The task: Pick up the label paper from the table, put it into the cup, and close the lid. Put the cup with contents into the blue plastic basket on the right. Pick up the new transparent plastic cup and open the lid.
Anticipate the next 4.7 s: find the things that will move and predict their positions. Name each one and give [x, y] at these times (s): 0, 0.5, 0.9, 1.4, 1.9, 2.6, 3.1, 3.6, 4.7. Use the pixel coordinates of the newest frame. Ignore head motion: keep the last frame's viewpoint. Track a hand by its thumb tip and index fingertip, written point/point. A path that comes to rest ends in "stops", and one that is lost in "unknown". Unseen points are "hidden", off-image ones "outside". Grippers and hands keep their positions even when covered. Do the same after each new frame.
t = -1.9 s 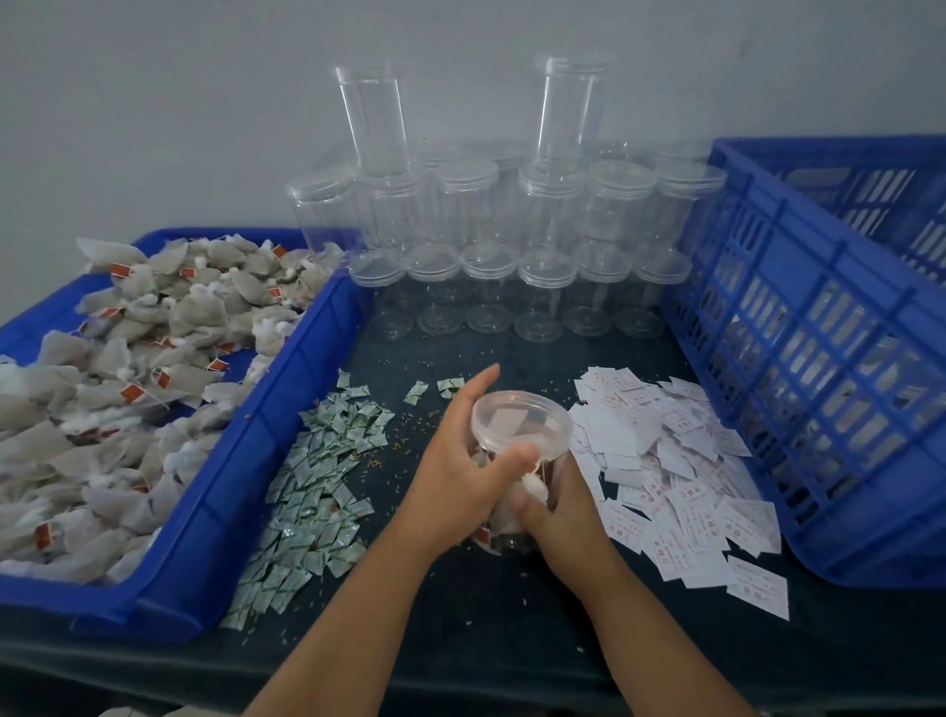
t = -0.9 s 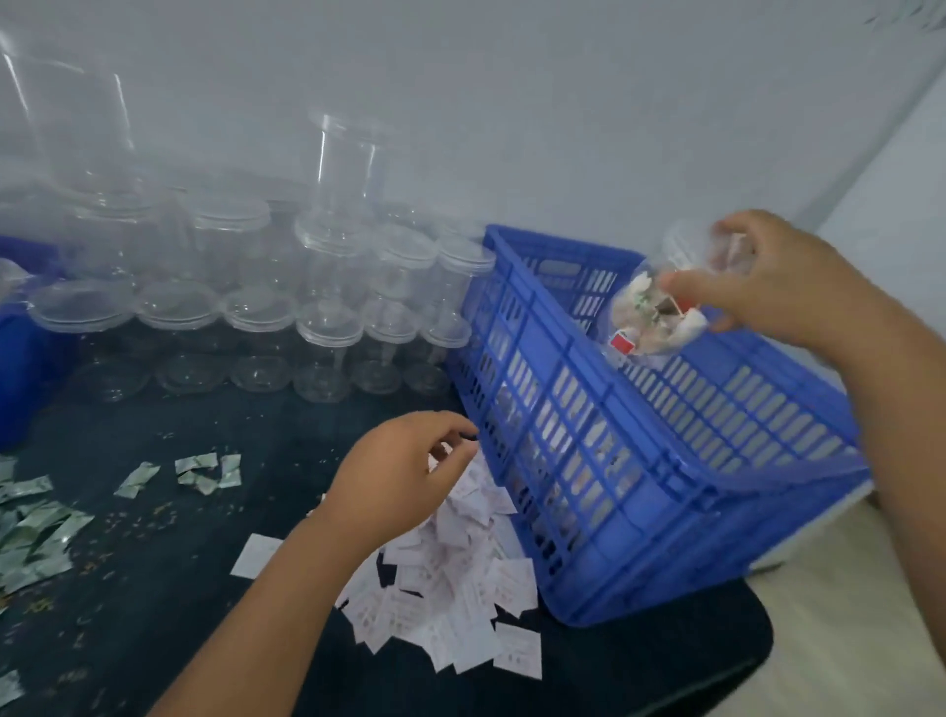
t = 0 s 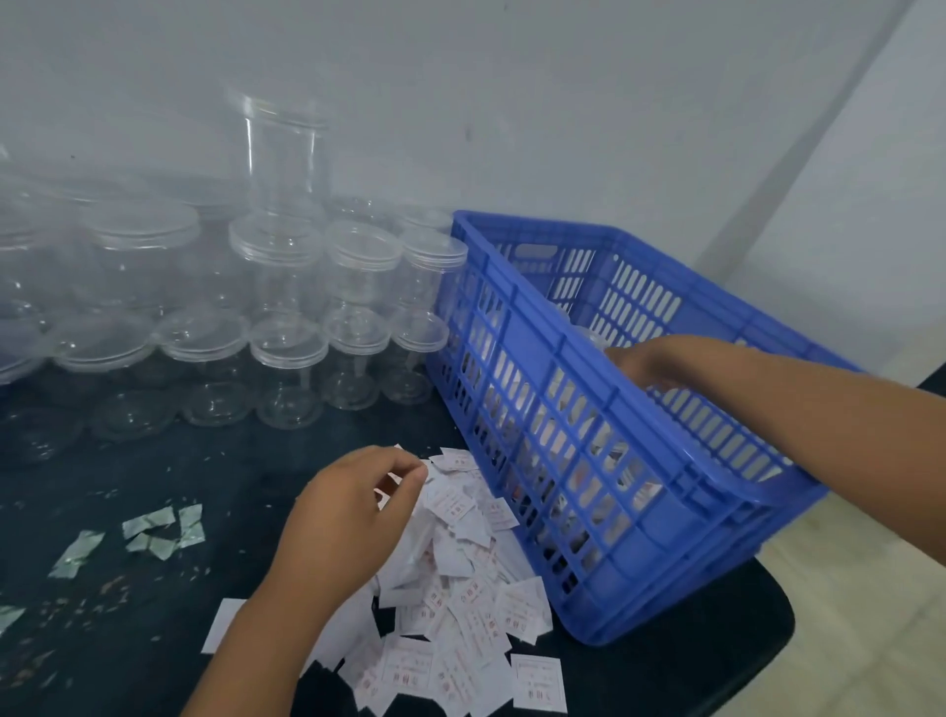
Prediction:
clear plastic jar: outside outside outside outside outside [218, 651] outside outside [265, 642]
clear round plastic lid: outside outside outside outside outside [206, 613] outside outside outside
left hand: [417, 471]/[424, 481] [407, 461]/[413, 470] [325, 508]/[334, 516] [21, 526]/[18, 518] outside outside/[193, 578] outside/[255, 623] [187, 680]/[134, 667] outside
right hand: [575, 403]/[591, 359] [410, 373]/[419, 354] [340, 571]/[353, 631] [308, 604]/[347, 651] [300, 618]/[341, 654] outside/[260, 565] outside/[210, 622] outside/[203, 641] outside/[280, 580]

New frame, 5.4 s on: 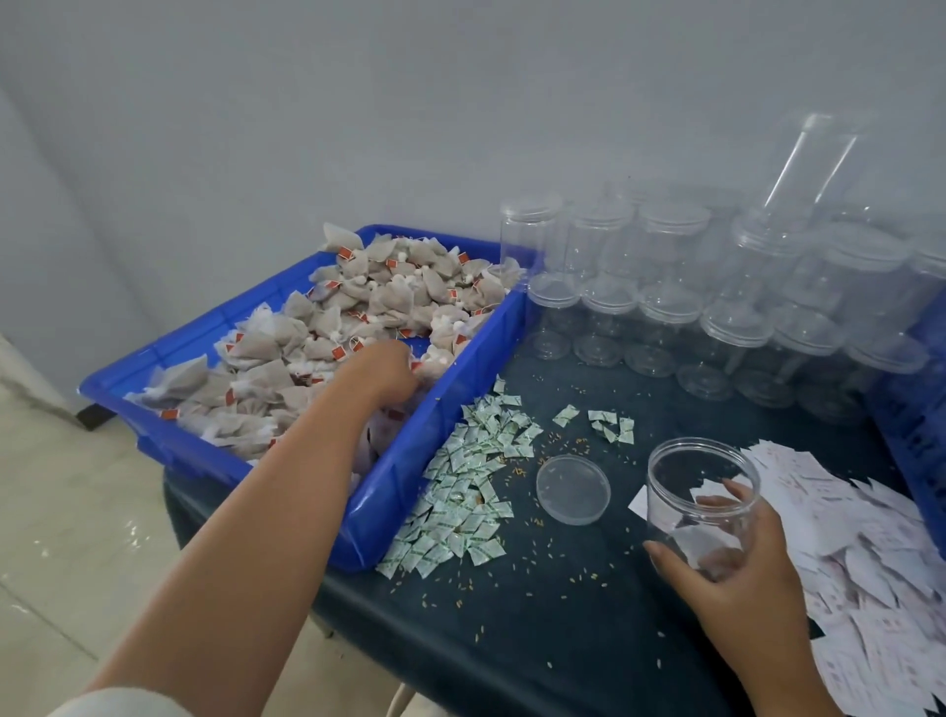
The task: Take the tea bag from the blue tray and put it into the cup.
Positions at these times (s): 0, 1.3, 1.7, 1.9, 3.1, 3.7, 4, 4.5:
clear plastic jar: [701, 510] [722, 517] [716, 525] [708, 532] [679, 520] [697, 526] [702, 520] [714, 521]
bunch of tea bags with red tags: [414, 381] [711, 471] [693, 513] [684, 543] [672, 531] [683, 547] [686, 546] [694, 548]
small bunch of tea bags with red tags: hidden hidden hidden hidden [387, 340] [675, 467] [668, 461] [694, 495]
left hand: [410, 378]/[396, 382] [705, 433]/[693, 451] [697, 492]/[669, 477] [686, 490]/[687, 504] [406, 353]/[391, 356] [681, 481]/[663, 473] [703, 435]/[693, 430] [701, 468]/[716, 451]
right hand: [651, 562]/[717, 480] [650, 553]/[715, 485] [645, 558]/[708, 489] [639, 566]/[696, 490] [632, 577]/[679, 500] [636, 569]/[689, 492] [640, 562]/[692, 490] [645, 558]/[702, 494]

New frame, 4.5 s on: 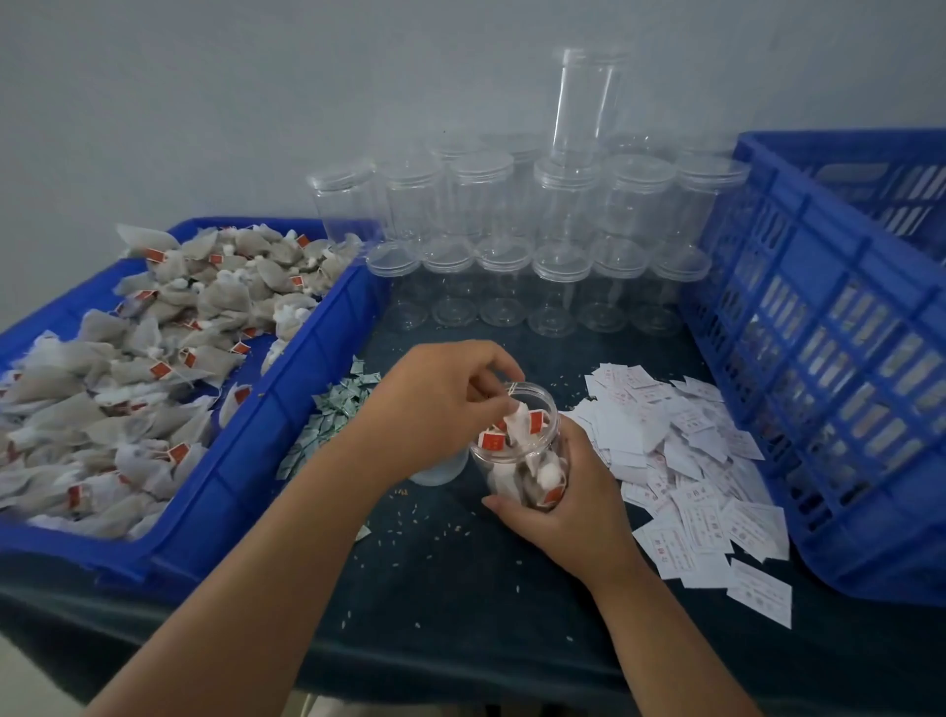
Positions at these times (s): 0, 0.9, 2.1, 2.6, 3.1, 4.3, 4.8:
clear plastic jar: [523, 449] [514, 451] [511, 451] [533, 436] [526, 447] [565, 431] [549, 434]
bunch of tea bags with red tags: [526, 478] [520, 478] [518, 478] [536, 462] [529, 472] [565, 459] [551, 465]
small bunch of tea bags with red tags: [520, 429] [512, 435] [511, 445] [532, 430] [535, 441] [562, 433] [548, 433]
small green sachet: hidden hidden hidden [396, 409] [519, 435] [559, 427] [545, 432]
white paper label: hidden hidden hidden hidden hidden [561, 376] [553, 414]
left hand: [515, 403]/[523, 384] [209, 418]/[184, 438] [463, 354]/[488, 393] [395, 406]/[388, 407] [523, 422]/[528, 415] [562, 367]/[548, 381] [544, 380]/[517, 354]
right hand: [484, 499]/[529, 426] [481, 505]/[523, 426] [478, 504]/[522, 419] [493, 489]/[537, 419] [485, 496]/[533, 413] [518, 470]/[579, 399] [503, 486]/[560, 402]

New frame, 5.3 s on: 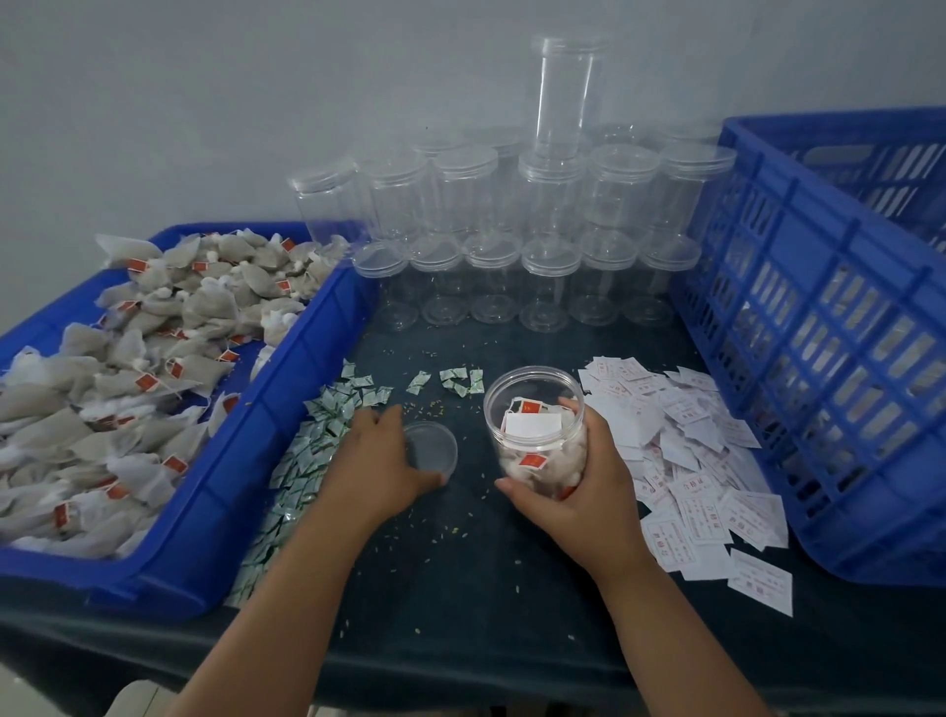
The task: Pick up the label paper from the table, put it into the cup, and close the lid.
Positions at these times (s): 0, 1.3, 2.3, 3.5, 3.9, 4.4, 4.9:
clear plastic jar: [540, 433] [544, 462] [535, 470] [527, 458] [651, 345] hidden outside
clear round plastic lid: [426, 452] [530, 431] [525, 430] [531, 405] [696, 310] hidden outside
bunch of tea bags with red tags: [542, 464] [549, 483] [539, 501] [515, 502] [546, 398] [794, 165] outside
small bunch of tea bags with red tags: [538, 433] hidden hidden [520, 453] [574, 365] [852, 97] hidden
left hand: [447, 477]/[400, 416] [592, 468]/[574, 420] [574, 423]/[549, 407] [543, 444]/[526, 391] [475, 338]/[503, 316] [724, 249]/[730, 241] outside
right hand: [497, 485]/[551, 399] [501, 499]/[520, 425] [487, 515]/[511, 451] [517, 436]/[547, 369] [585, 370]/[632, 279] outside outside

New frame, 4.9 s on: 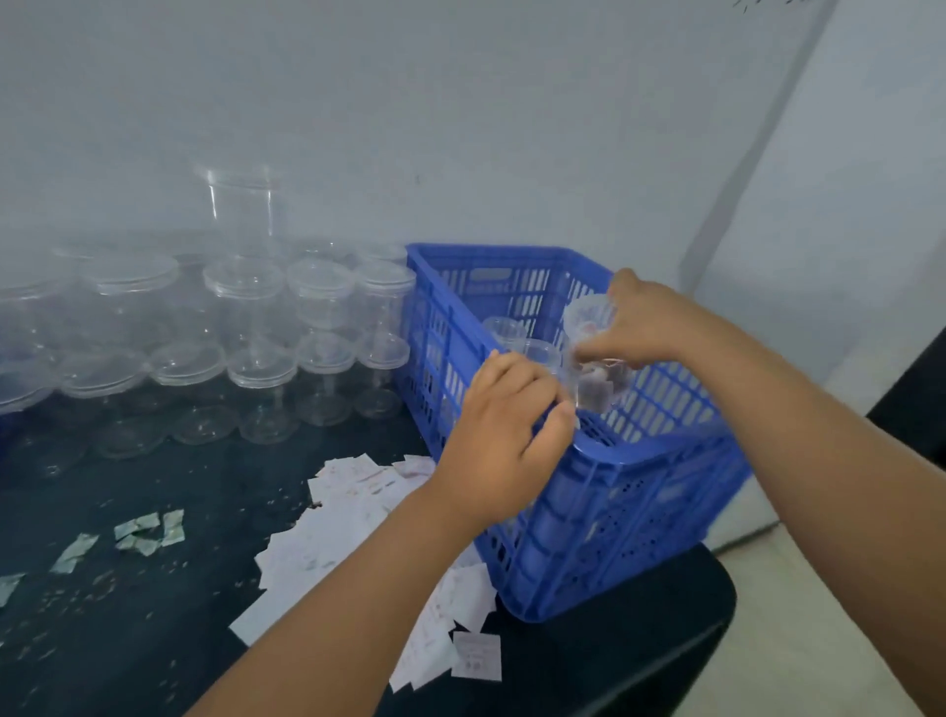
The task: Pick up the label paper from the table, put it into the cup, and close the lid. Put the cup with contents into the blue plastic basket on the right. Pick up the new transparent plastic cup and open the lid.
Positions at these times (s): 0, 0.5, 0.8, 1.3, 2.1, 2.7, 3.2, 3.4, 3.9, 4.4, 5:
clear plastic jar: [597, 355] [610, 418] [601, 433] [601, 433] hidden hidden hidden hidden hidden hidden hidden
clear round plastic lid: [593, 315] [613, 405] [604, 423] [604, 423] hidden hidden hidden hidden hidden hidden hidden
clear plastic jar: [245, 214] [245, 214] [245, 214] [245, 214] [257, 216] [209, 400] [201, 614] [211, 630] [193, 641] [215, 597] [194, 617]
clear round plastic lid: [241, 174] [241, 174] [241, 174] [241, 174] [246, 177] [189, 336] [176, 581] [132, 626] [104, 635] [13, 681] [115, 664]
left hand: [558, 393]/[553, 424] [562, 399]/[558, 426] [559, 401]/[557, 428] [495, 470]/[472, 415] [174, 590]/[149, 636] [167, 592]/[142, 633] [92, 518]/[155, 515] [206, 659]/[218, 553] [173, 592]/[145, 570] [19, 623]/[54, 612] [111, 611]/[86, 578]
right hand: [576, 359]/[612, 305] [602, 438]/[607, 416] [568, 409]/[585, 378] [346, 408]/[355, 387] [209, 237]/[305, 205] [129, 435]/[216, 367] [126, 716]/[205, 565] outside/[184, 580] outside/[171, 607] [152, 667]/[254, 545] outside/[212, 575]

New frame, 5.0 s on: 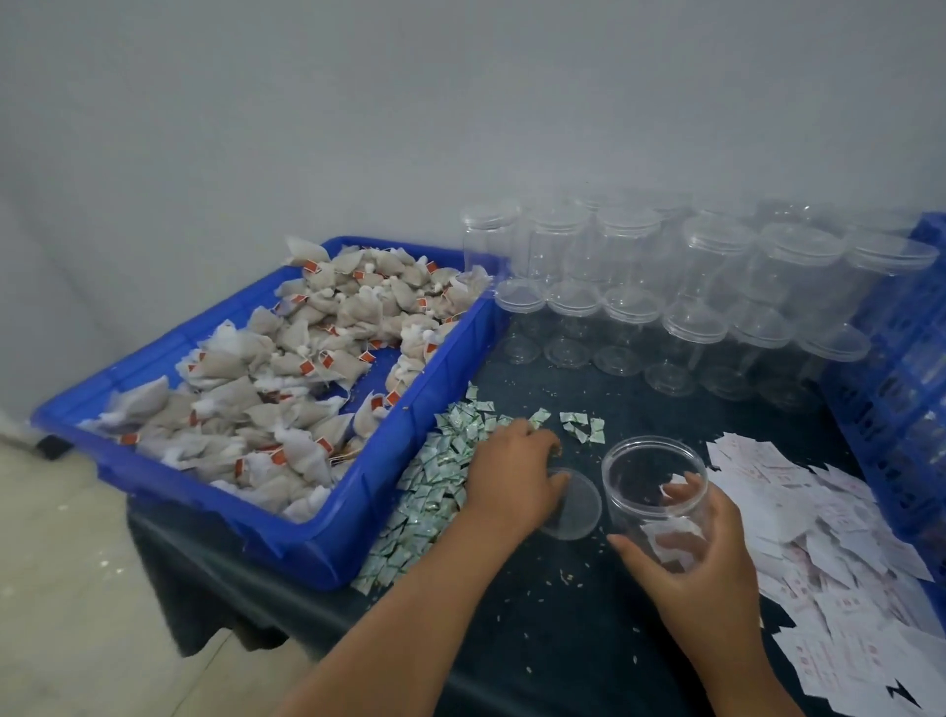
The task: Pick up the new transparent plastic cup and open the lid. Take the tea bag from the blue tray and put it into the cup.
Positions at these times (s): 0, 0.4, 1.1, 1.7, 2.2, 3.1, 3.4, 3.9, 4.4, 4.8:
white tea bag: hidden hidden hidden [543, 338] [524, 421] [657, 538] stops
white tea bag: hidden hidden hidden [525, 319] [540, 448] [567, 481] [562, 480] [595, 420] [657, 532] [653, 532]
beige tea bag with string: hidden hidden [370, 384] [545, 377] [511, 495] [550, 509] [550, 509] [550, 509] [532, 503] [582, 428]
left hand: [569, 467]/[555, 437] [383, 362]/[397, 350] [367, 343]/[364, 352] [520, 334]/[524, 341] [527, 425]/[528, 431] [588, 422]/[589, 415] [554, 467]/[543, 472] [585, 399]/[575, 416] [558, 482]/[543, 454] [586, 417]/[576, 413]
right hand: [613, 555]/[682, 478] [598, 564]/[661, 480] [604, 555]/[674, 474] [595, 551]/[650, 476] [610, 537]/[665, 476] [606, 537]/[667, 475] [604, 537]/[662, 475] [603, 540]/[659, 479] [605, 543]/[660, 476] [603, 549]/[655, 480]

